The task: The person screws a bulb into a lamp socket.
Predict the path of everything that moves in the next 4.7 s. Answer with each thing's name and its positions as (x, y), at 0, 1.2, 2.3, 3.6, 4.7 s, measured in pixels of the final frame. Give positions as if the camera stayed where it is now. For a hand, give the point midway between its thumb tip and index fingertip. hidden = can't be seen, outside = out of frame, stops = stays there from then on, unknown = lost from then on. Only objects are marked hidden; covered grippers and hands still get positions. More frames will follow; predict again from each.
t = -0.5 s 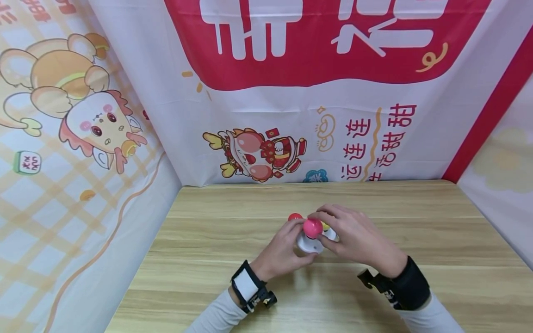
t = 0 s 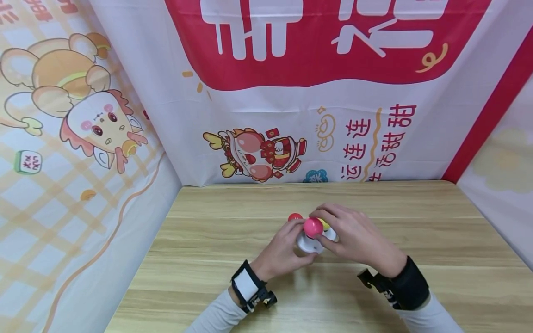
pink light bulb: (313, 228) (313, 229) (313, 230) (312, 223) (306, 219)
white lamp socket: (310, 244) (309, 245) (310, 246) (305, 238) (301, 235)
left hand: (312, 239) (311, 239) (312, 237) (312, 233) (308, 229)
right hand: (308, 229) (306, 231) (305, 233) (303, 225) (297, 220)

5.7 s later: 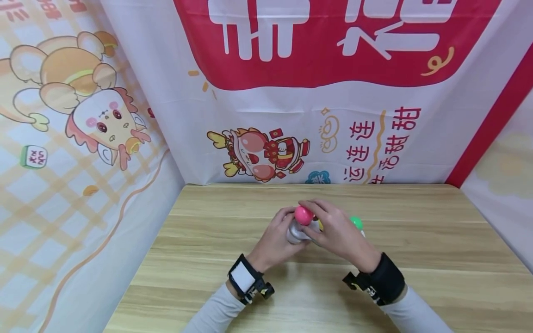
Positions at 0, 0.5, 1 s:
pink light bulb: (304, 216) (289, 214) (275, 217)
white lamp socket: (298, 232) (288, 229) (274, 231)
left hand: (302, 226) (287, 225) (273, 225)
right hand: (296, 216) (285, 216) (272, 218)

